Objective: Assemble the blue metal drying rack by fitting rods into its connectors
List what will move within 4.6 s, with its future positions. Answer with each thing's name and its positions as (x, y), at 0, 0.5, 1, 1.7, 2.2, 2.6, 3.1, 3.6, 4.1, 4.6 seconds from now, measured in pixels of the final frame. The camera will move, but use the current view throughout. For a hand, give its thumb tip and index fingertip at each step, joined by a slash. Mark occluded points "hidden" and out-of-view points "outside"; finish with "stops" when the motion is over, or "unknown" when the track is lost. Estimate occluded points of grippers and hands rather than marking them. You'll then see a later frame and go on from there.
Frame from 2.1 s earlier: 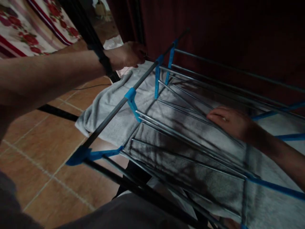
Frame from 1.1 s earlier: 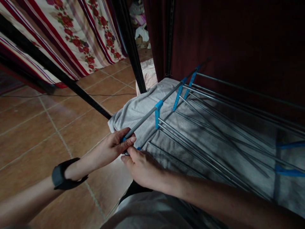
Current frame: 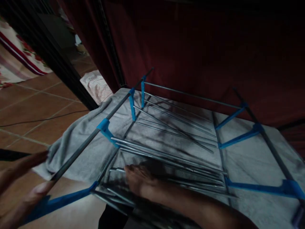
metal rack frame with blue connectors: hidden (174, 151) (174, 151) (180, 125) (178, 126) (178, 126) (177, 126) (180, 122) (181, 119) (182, 118)
thin gray metal rod: (176, 106) (176, 106) (172, 103) (170, 99) (169, 99) stops
right hand: (129, 180)/(126, 175) (169, 160)/(164, 161) (221, 128)/(228, 125) (223, 119)/(224, 118) (221, 118)/(222, 118) (220, 118)/(221, 118) (220, 119)/(220, 118) (233, 114)/(231, 110) (229, 110)/(230, 108) (231, 108)/(229, 107)

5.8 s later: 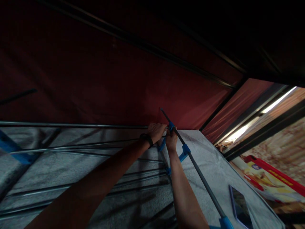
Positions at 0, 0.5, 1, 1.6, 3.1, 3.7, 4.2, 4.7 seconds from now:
metal rack frame with blue connectors: (110, 178) (110, 178) (111, 177) (111, 193) (116, 192) (114, 190) stops
thin gray metal rod: (95, 149) (95, 149) (95, 149) (95, 149) (109, 153) (108, 156) (108, 154) (109, 154)
left hand: (167, 129)/(167, 129) (167, 130)/(168, 131) (168, 129)/(167, 131) (125, 159)/(133, 156) (31, 144)/(29, 143) (34, 142)/(31, 143) (33, 145)/(34, 143) (37, 145)/(36, 141)
right hand: (169, 130)/(169, 128) (168, 130)/(169, 128) (168, 130)/(168, 130) (159, 148)/(160, 141) (105, 145)/(99, 139) (19, 148)/(25, 145) (25, 146)/(32, 146) (26, 145)/(34, 146)

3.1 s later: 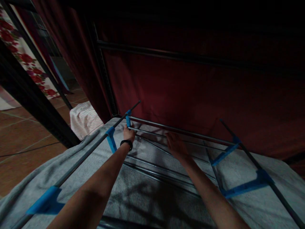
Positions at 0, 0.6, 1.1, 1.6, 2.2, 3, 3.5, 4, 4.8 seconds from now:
metal rack frame with blue connectors: (169, 181) (169, 179) (171, 179) (170, 178) (168, 181) (165, 184) (162, 182) (160, 176) (159, 177)
thin gray metal rod: (172, 148) (170, 150) (171, 149) (171, 148) (172, 149) (170, 152) (168, 151) (165, 141) (162, 142)
right hand: (168, 140)/(164, 135) (132, 129)/(132, 129) (133, 129)/(134, 130) (133, 128)/(134, 130) (133, 129)/(134, 130) (177, 156)/(172, 153) (221, 168)/(225, 165) (217, 163)/(216, 161) (215, 160)/(215, 161)

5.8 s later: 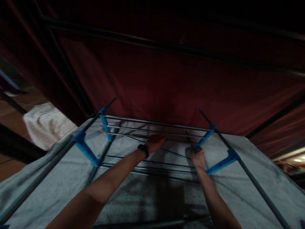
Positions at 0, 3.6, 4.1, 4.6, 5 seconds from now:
metal rack frame with blue connectors: (152, 178) (155, 191) (156, 188) (158, 185) (159, 183)
thin gray metal rod: (152, 139) (159, 147) (159, 147) (159, 147) (157, 144)
bunch of loose metal rods: (152, 170) (157, 168) (153, 178) (150, 203) (148, 197)
left hand: (162, 143)/(165, 141) (115, 134)/(115, 135) unknown
right hand: (193, 149)/(196, 148) (159, 169)/(155, 167) (158, 182)/(154, 179) (152, 189)/(151, 187) (154, 143)/(150, 136)

